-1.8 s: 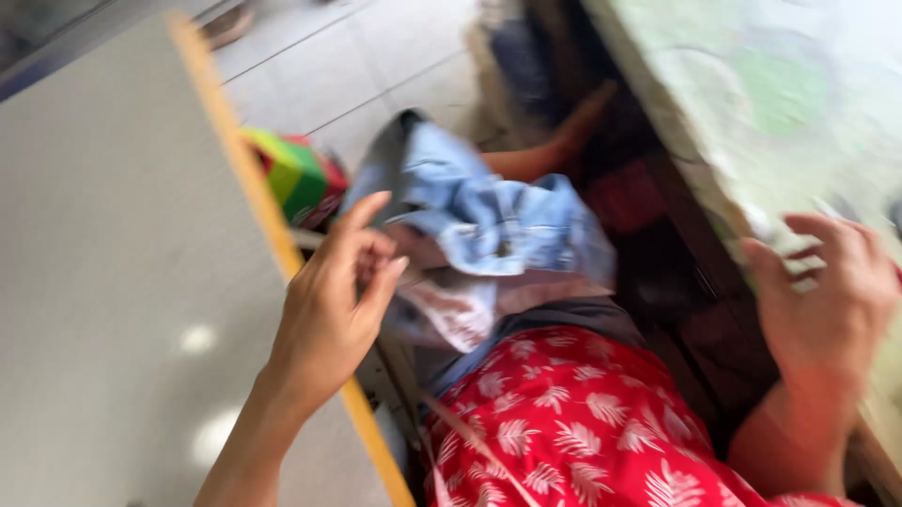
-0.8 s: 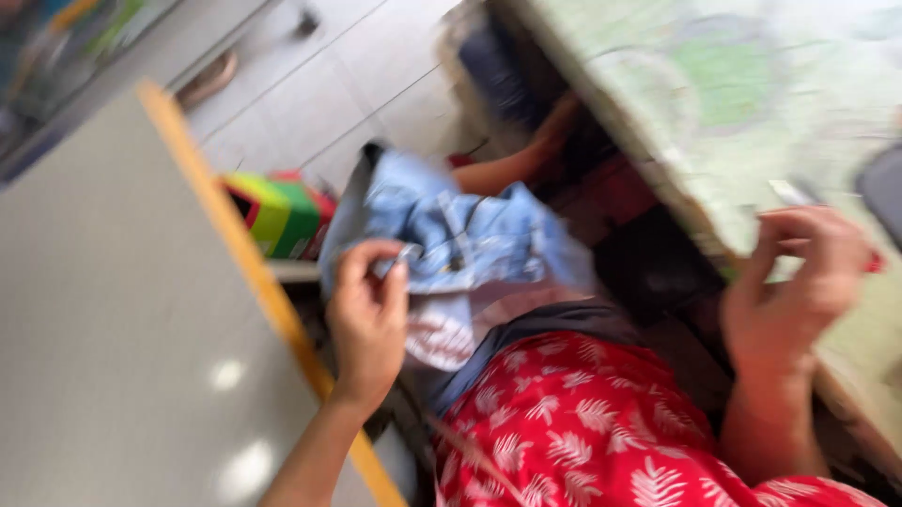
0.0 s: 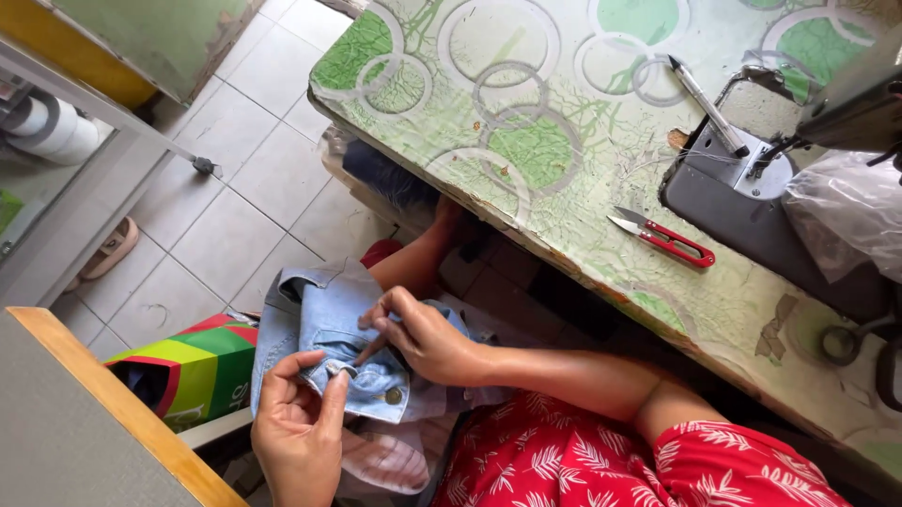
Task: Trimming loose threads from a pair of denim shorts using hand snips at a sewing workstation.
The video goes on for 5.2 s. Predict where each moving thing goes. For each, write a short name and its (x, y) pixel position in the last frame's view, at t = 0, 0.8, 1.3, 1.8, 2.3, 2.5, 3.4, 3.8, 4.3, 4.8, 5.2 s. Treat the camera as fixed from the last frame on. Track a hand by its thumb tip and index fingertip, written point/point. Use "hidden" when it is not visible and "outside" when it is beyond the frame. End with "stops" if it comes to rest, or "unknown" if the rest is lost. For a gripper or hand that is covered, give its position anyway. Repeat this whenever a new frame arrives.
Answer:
light blue denim shorts: (352, 352) (338, 346) (298, 360) (277, 371) stops
small silver razor blade: (366, 353) hidden hidden hidden hidden hidden (328, 365) (327, 366) (331, 369) hidden hidden
left hand: (342, 378)/(319, 357) (326, 381)/(288, 358) (325, 367)/(310, 352) (318, 374)/(308, 356) (319, 374)/(304, 363) (323, 373)/(304, 359) (324, 374)/(304, 359) (330, 376)/(309, 357) (331, 377)/(311, 359) (333, 389)/(312, 376) (332, 388)/(315, 373)
right hand: (373, 319)/(376, 324) (317, 387)/(312, 364) (329, 353)/(332, 352) (327, 341)/(319, 337) (349, 348)/(345, 353) (343, 353)/(337, 355) (340, 351)/(335, 362) (338, 366)/(337, 369) (348, 358)/(338, 369) (334, 370)/(331, 366) (335, 370)/(337, 370)

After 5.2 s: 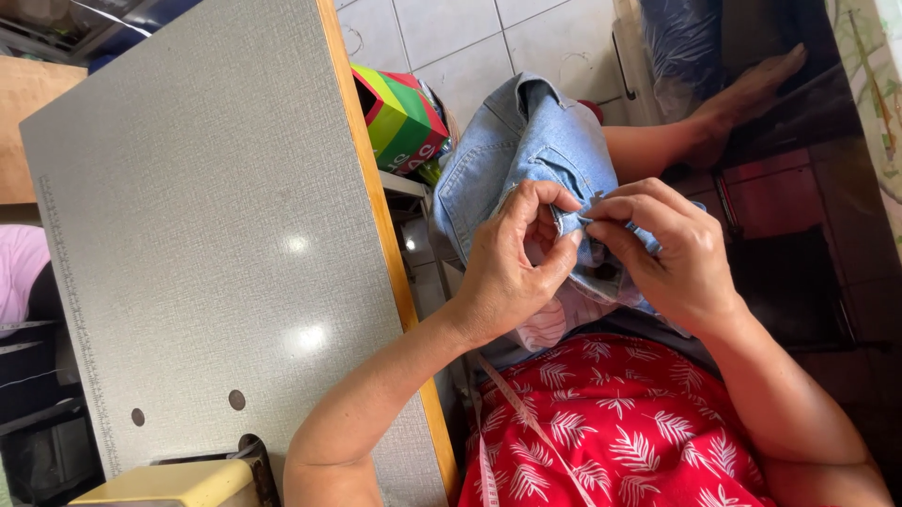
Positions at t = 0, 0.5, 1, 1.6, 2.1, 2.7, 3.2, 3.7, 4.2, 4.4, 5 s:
left hand: (573, 234)/(573, 207) (558, 233)/(556, 198) (571, 220)/(563, 211) (569, 223)/(565, 215) (577, 228)/(566, 222) (581, 231)/(567, 233) (578, 230)/(564, 232) (572, 225)/(566, 229) (573, 237)/(576, 231) (574, 235)/(579, 232) (562, 235)/(575, 221)
right hand: (592, 219)/(593, 220) (587, 213)/(580, 210) (590, 215)/(595, 215) (587, 198)/(590, 196) (631, 220)/(623, 218) (615, 222)/(610, 227) (609, 226)/(601, 226) (614, 220)/(600, 224) (638, 218)/(616, 217) (595, 224)/(595, 214) (596, 225)/(592, 217)

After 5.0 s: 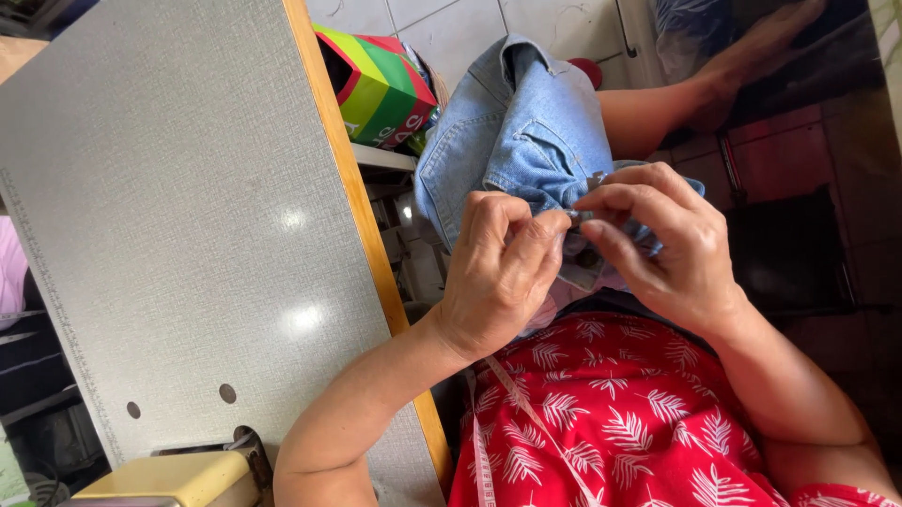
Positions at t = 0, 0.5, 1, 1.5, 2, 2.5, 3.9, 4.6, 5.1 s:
light blue denim shorts: (536, 169) (525, 170) (522, 173) (581, 173) (601, 181) (602, 190) (543, 166) stops
left hand: (551, 227)/(564, 213) (554, 233)/(531, 206) (564, 228)/(562, 205) (590, 212)/(592, 193) (567, 225)/(560, 198) (563, 219)/(554, 191) (594, 227)/(578, 199) (587, 222)/(573, 197) (588, 229)/(580, 203)
right hand: (588, 214)/(584, 205) (576, 221)/(575, 221) (584, 203)/(584, 210) (687, 210)/(672, 200) (697, 217)/(680, 207) (631, 212)/(640, 207) (632, 215)/(621, 223) (606, 237)/(604, 222) (629, 225)/(624, 230)

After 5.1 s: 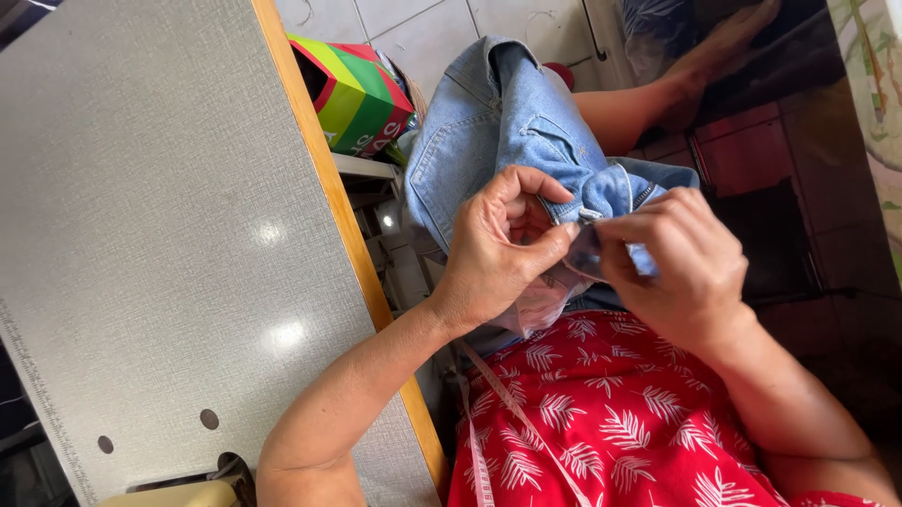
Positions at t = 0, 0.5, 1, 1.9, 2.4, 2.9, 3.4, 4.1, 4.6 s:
left hand: (574, 226)/(564, 201) (570, 223)/(564, 201) (574, 225)/(571, 197) (583, 221)/(565, 212) (584, 223)/(569, 214) (581, 224)/(568, 214) (578, 226)/(566, 217) (580, 230)/(579, 223) (574, 226)/(584, 227)
right hand: (613, 221)/(609, 225) (585, 200)/(588, 198) (600, 199)/(605, 205) (662, 204)/(660, 202) (625, 206)/(616, 214) (614, 210)/(609, 212) (602, 223)/(600, 215) (603, 225)/(597, 208) (598, 228)/(605, 219)

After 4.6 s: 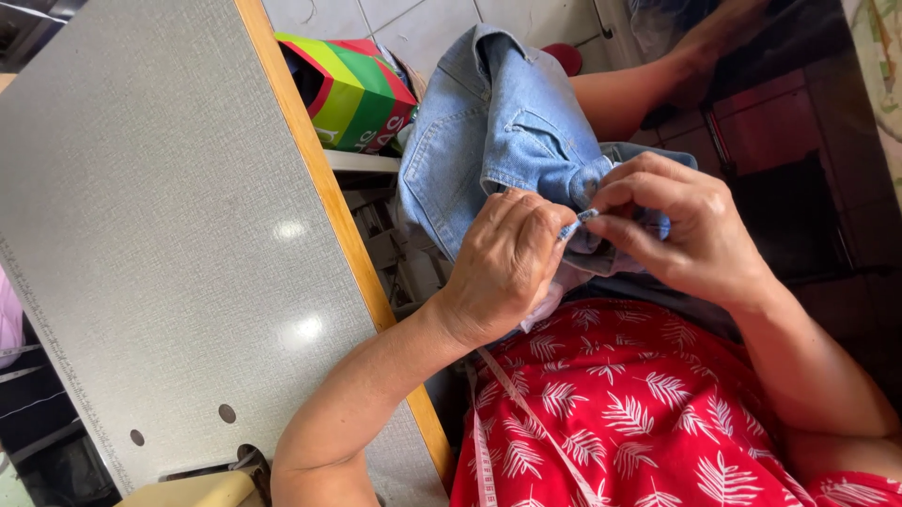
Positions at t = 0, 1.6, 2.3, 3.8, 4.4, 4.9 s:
light blue denim shorts: (528, 162) (553, 223) (568, 274) (494, 254) (510, 245) (523, 241)
left hand: (562, 219)/(571, 221) (566, 246)/(550, 223) (388, 181)/(409, 165) (425, 255)/(360, 195) (473, 253)/(456, 233) (505, 223)/(458, 151)
right hand: (588, 221)/(595, 211) (865, 268)/(879, 235) (695, 111)/(688, 102) (496, 364)/(482, 339) (547, 225)/(539, 226) (575, 238)/(557, 252)

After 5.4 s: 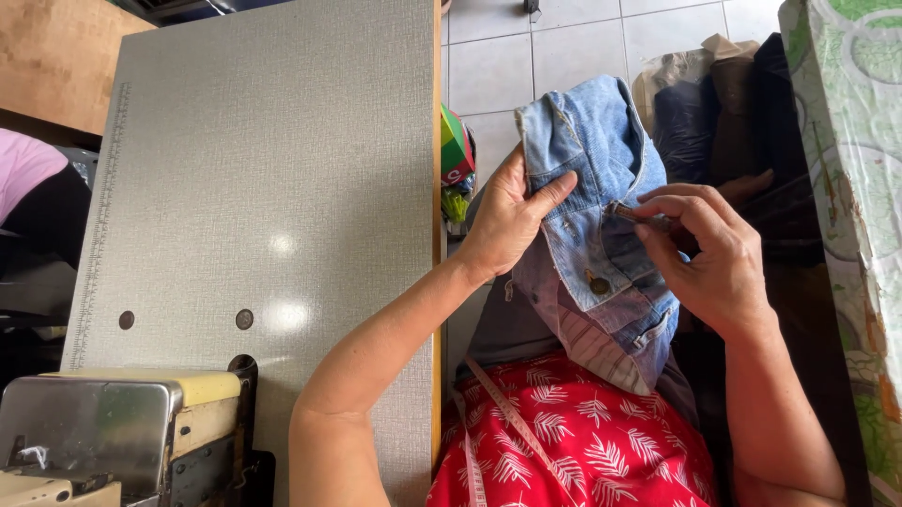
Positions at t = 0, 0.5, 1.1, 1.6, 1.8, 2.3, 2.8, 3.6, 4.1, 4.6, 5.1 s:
light blue denim shorts: (595, 218) (600, 222) (555, 155) (598, 233) (625, 235) (623, 221) (614, 215) (566, 229) (555, 229) stops
left hand: (575, 177)/(572, 143) (588, 134)/(598, 102) outside (646, 281)/(658, 202) (649, 281)/(663, 192) (629, 224)/(616, 122) (627, 244)/(654, 158) (614, 219)/(623, 153) (611, 223)/(626, 213) (628, 236)/(625, 233) (621, 238)/(611, 216)
right hand: (643, 223)/(639, 214) (654, 181)/(652, 105) (720, 154)/(763, 145) (653, 303)/(683, 283) (732, 315)/(757, 292) (859, 359)/(874, 343) (728, 372)/(698, 323) (634, 227)/(647, 208) (656, 240)/(677, 229) (670, 241)/(675, 222) (678, 237)/(664, 228)

